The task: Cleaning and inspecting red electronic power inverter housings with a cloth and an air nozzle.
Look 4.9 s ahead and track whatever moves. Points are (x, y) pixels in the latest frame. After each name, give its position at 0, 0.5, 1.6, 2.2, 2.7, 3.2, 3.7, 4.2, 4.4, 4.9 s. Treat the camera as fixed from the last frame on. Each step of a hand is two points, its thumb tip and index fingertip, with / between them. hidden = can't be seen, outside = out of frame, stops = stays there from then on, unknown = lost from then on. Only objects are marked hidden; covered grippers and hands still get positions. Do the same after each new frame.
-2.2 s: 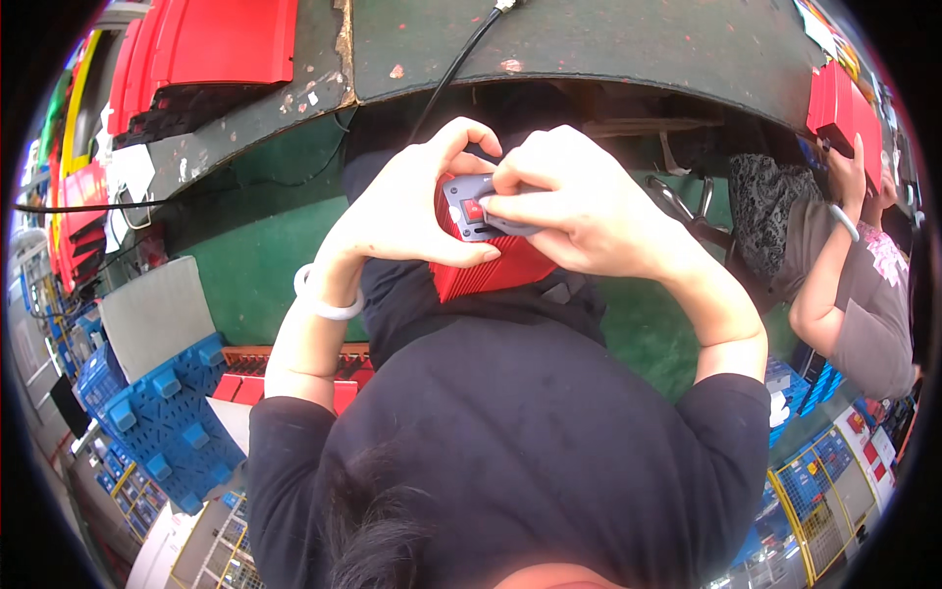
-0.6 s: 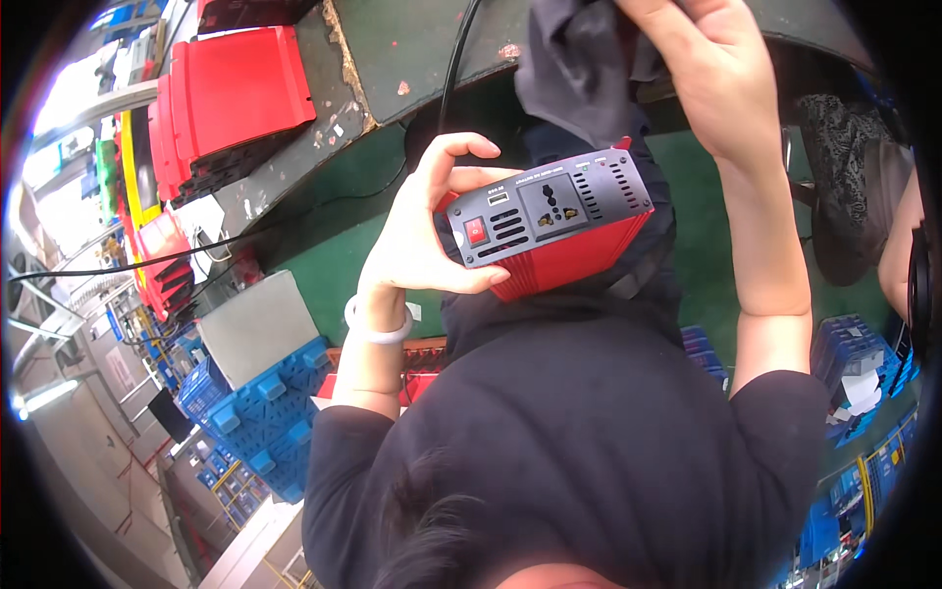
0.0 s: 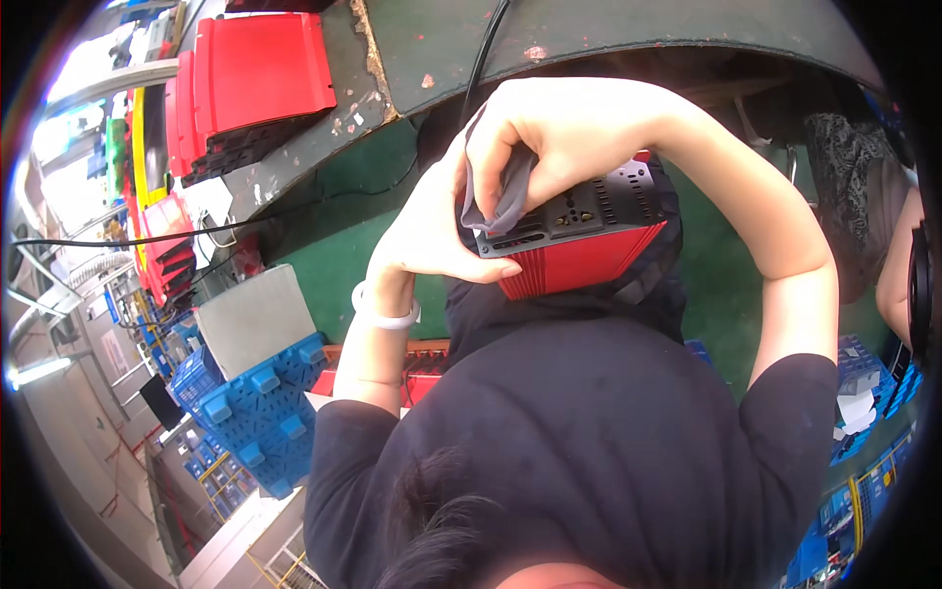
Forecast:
dark gray cloth: (500, 191) (475, 175) (492, 169) (490, 180) (491, 180) (486, 179) (489, 179) (482, 147) (549, 76) (564, 134)
red power inverter: (571, 228) (551, 236) (548, 236) (551, 234) (556, 236) (554, 239) (555, 237) (550, 235) (533, 242) (531, 248)
left hand: (513, 272)/(495, 125) (509, 251)/(499, 136) (509, 251)/(499, 128) (509, 246)/(501, 138) (510, 251)/(500, 140) (510, 248)/(501, 148) (509, 244)/(499, 127) (508, 254)/(495, 114) (500, 280)/(470, 107) (533, 266)/(510, 96)
right hand: (517, 213)/(492, 204) (486, 188)/(484, 171) (499, 191)/(491, 168) (502, 201)/(491, 182) (506, 196)/(498, 175) (506, 192)/(493, 171) (504, 204)/(505, 179) (493, 160)/(483, 141) (556, 37)/(528, 20) (600, 229)/(569, 138)

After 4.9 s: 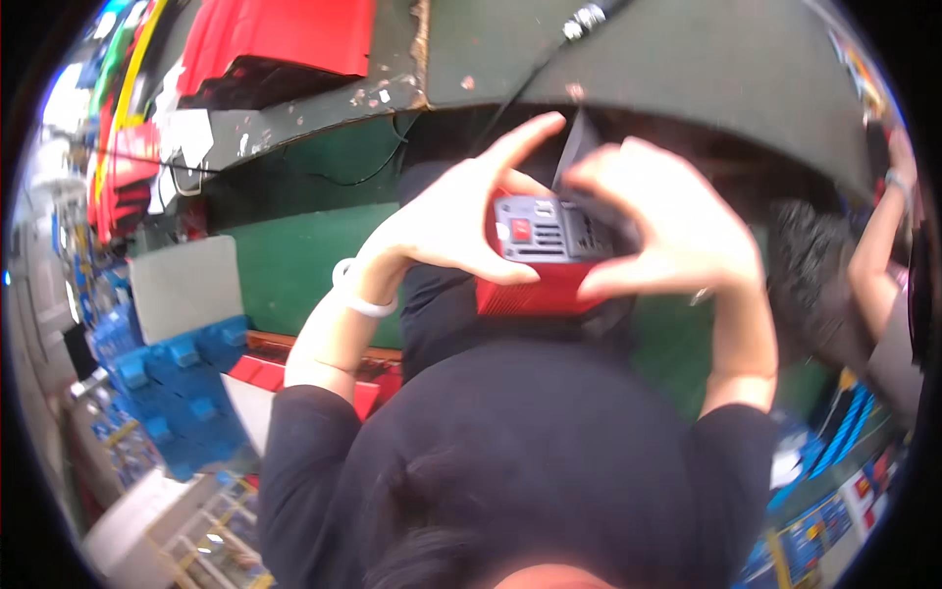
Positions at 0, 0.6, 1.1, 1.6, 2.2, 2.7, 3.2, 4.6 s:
dark gray cloth: (589, 169) hidden hidden hidden (666, 203) outside outside (399, 214)
red power inverter: (548, 258) (674, 243) (632, 230) (695, 185) (786, 57) stops
red power inverter: hidden hidden hidden outside outside outside outside (453, 259)
left hand: (531, 278)/(552, 122) (526, 202)/(550, 184) (556, 210)/(607, 209) (644, 211)/(633, 143) (769, 35)/(742, 30) (510, 52)/(518, 46) (410, 137)/(403, 106) (439, 294)/(412, 242)
right hand: (597, 258)/(591, 174) (727, 262)/(710, 213) unknown

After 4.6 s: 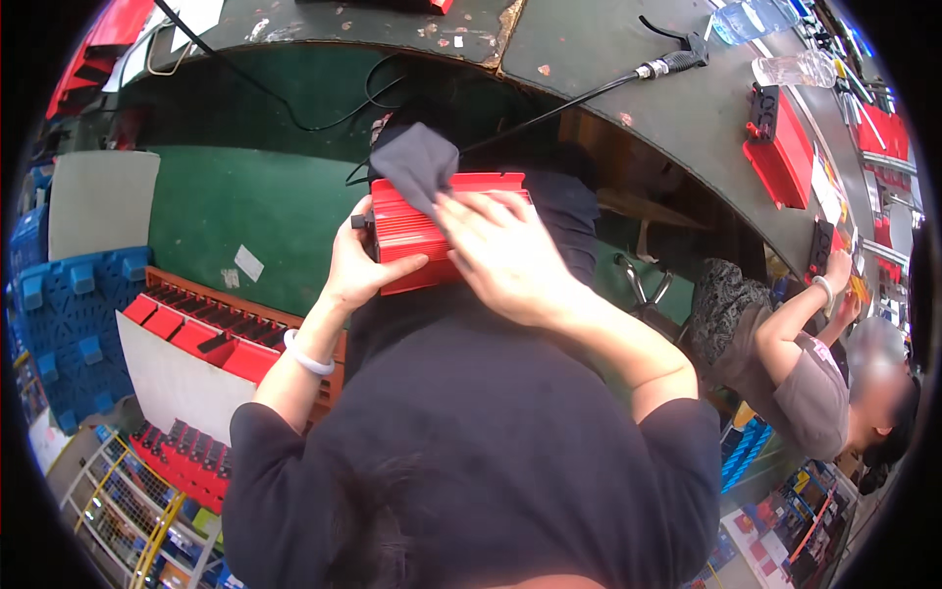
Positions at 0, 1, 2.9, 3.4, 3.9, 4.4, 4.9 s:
dark gray cloth: (417, 163) (471, 175) (512, 176) (577, 167) (503, 185) (426, 171) (558, 190)
red power inverter: (442, 228) (452, 231) (463, 230) stops
left hand: (426, 260)/(402, 199) (433, 260)/(411, 203) (444, 262)/(429, 199) (427, 254)/(409, 190) (436, 256)/(418, 194) (442, 250)/(424, 188) (432, 253)/(416, 193)
right hand: (462, 252)/(449, 209) (510, 196)/(509, 184) (528, 206)/(524, 197) (585, 165)/(588, 154) (514, 203)/(509, 188) (450, 209)/(430, 190) (588, 186)/(565, 172)

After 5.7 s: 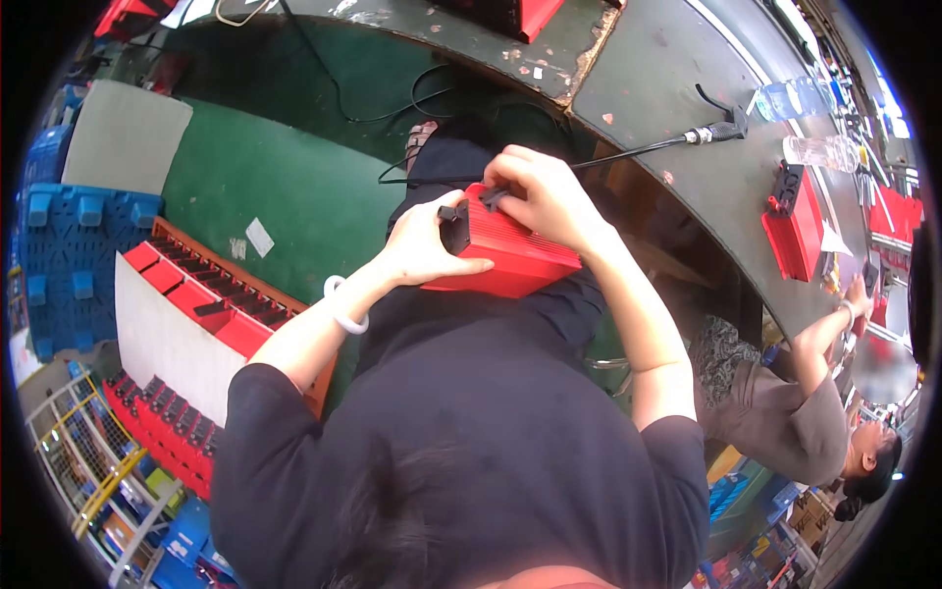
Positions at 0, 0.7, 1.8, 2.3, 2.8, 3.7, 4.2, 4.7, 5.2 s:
dark gray cloth: (496, 196) (633, 163) (452, 153) (615, 17) (476, 104) (455, 122) (646, 60) (635, 95) (623, 159)
red power inverter: (503, 247) (425, 161) (430, 20) (454, 9) outside outside outside (493, 23) (493, 84)
left hand: (488, 263)/(477, 201) (331, 159)/(373, 146) (313, 35)/(378, 24) (305, 31)/(380, 8) (292, 22)/outside (286, 18)/outside (287, 34)/(362, 1) (284, 85)/(346, 30) (297, 121)/(349, 56)
right hand: (506, 195)/(500, 182) (674, 130)/(662, 116) (458, 213)/(453, 203) outside (476, 169)/(470, 158) (483, 150)/(486, 143) (674, 42)/(689, 38) (598, 80)/(623, 43) (606, 144)/(611, 116)

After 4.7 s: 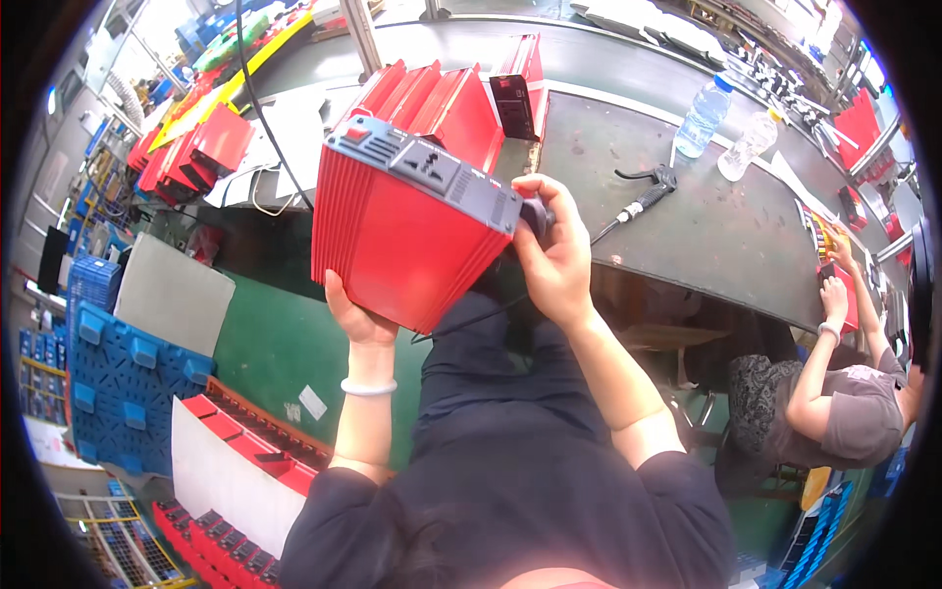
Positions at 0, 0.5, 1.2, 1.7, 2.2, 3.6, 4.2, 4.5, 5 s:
dark gray cloth: (536, 218) (549, 265) (574, 290) (526, 319) hidden (700, 197) (582, 119) (633, 145) (607, 170)
red power inverter: (412, 224) (432, 253) (426, 314) (444, 299) (543, 302) (753, 228) stops
red power inverter: (520, 91) (520, 91) (520, 91) (520, 91) (520, 91) (520, 91) (545, 81) (585, 106) (513, 272)
left hand: (320, 270)/(353, 226) (333, 295)/(360, 243) (348, 306)/(372, 265) (367, 297)/(392, 258) (413, 220)/(498, 252) (704, 190)/(703, 177) (525, 244)/(523, 230) (508, 221)/(502, 194) (445, 254)/(466, 232)
right hand: (509, 219)/(513, 186) (536, 260)/(527, 240) (581, 270)/(565, 239) (498, 357)/(511, 281) (605, 311)/(572, 301) (719, 142)/(705, 142) (574, 63)/(578, 80) (625, 77)/(620, 90) (555, 179)/(544, 199)

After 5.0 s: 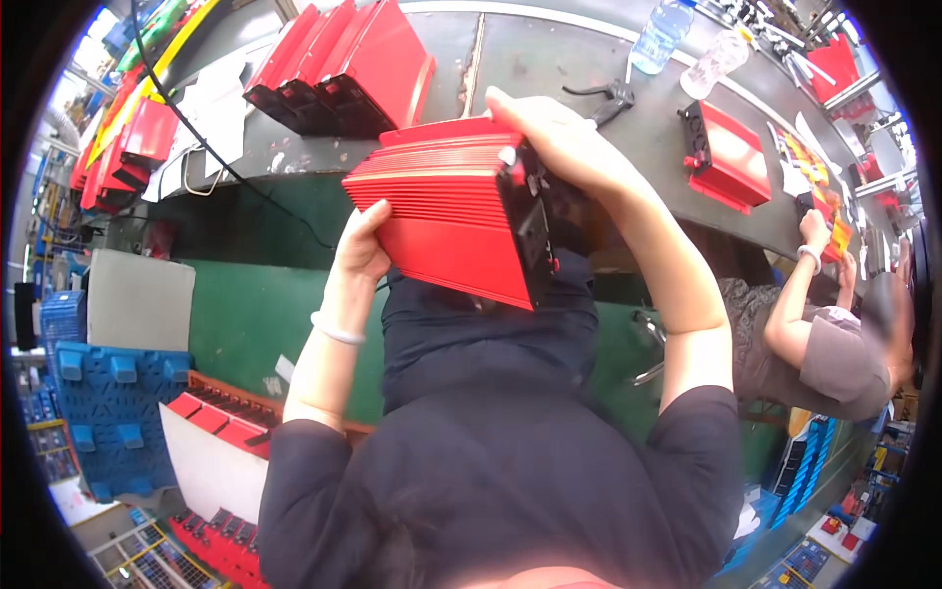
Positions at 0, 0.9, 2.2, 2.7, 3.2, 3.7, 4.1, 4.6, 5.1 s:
dark gray cloth: (552, 90) (459, 186) (440, 94) (462, 280) (365, 80) (420, 149) (429, 48) (421, 277) (552, 167)
red power inverter: (456, 211) (366, 176) (359, 143) (314, 136) (341, 132) (349, 135) (369, 134) (385, 133) (426, 195)
left hand: (377, 203)/(400, 174) (293, 223)/(343, 178) (271, 194)/(324, 156) (240, 191)/(289, 155) (267, 187)/(321, 151) (273, 188)/(333, 156) (280, 180)/(336, 148) (294, 173)/(344, 148) (335, 218)/(362, 182)
right hand: (485, 104)/(478, 127) (458, 133)/(466, 87) (460, 127)/(442, 123) (451, 255)/(456, 228) (385, 99)/(378, 80) (453, 140)/(445, 128) (456, 51)/(454, 34) (454, 300)/(439, 293) (578, 144)/(554, 128)

